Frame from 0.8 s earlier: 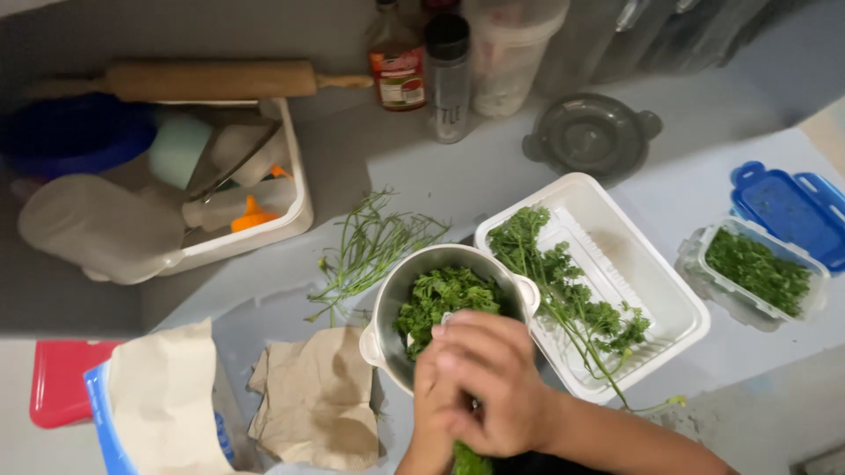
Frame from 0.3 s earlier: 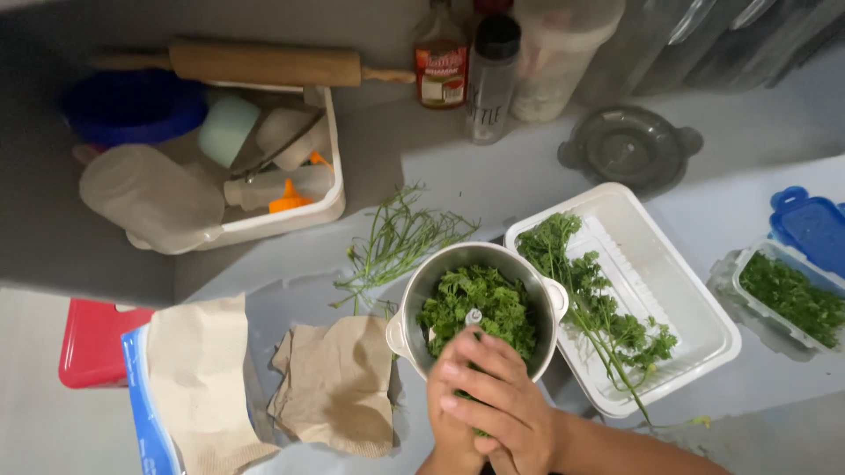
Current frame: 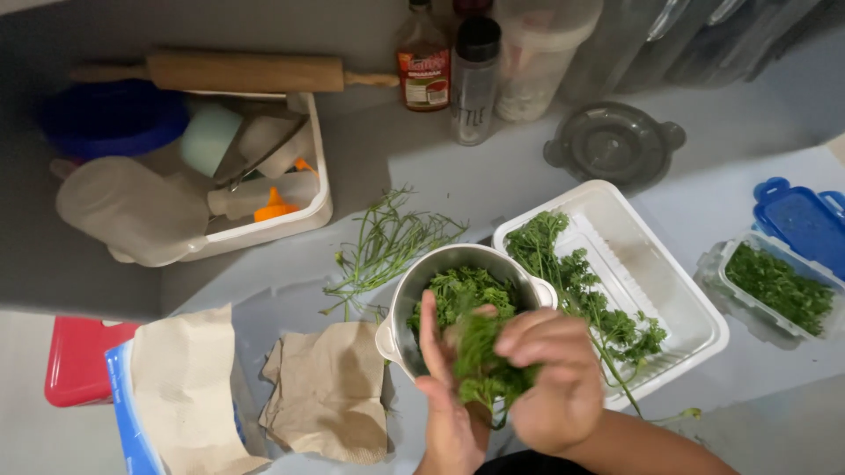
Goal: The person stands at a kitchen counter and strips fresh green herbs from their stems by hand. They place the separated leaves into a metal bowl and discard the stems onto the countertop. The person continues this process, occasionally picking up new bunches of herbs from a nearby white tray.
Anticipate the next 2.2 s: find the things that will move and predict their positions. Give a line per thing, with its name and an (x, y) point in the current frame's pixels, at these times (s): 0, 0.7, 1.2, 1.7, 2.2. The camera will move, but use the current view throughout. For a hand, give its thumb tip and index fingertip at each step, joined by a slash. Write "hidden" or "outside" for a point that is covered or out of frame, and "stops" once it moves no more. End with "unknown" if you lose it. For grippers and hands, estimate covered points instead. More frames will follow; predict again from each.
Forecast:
handful of green parsley leaves: (486, 363) (473, 375) (319, 468) (343, 458) (365, 431)
crumpled brown paper towel: (326, 392) (326, 392) (326, 392) (315, 417) (346, 389)
left hand: (427, 386)/(439, 298) (463, 386)/(478, 372) (330, 468)/(306, 431) (326, 468)/(343, 422) (344, 416)/(367, 389)
right hand: (562, 372)/(519, 352) (478, 396)/(443, 325) (378, 418)/(345, 362) (353, 462)/(364, 452) (360, 390)/(361, 396)

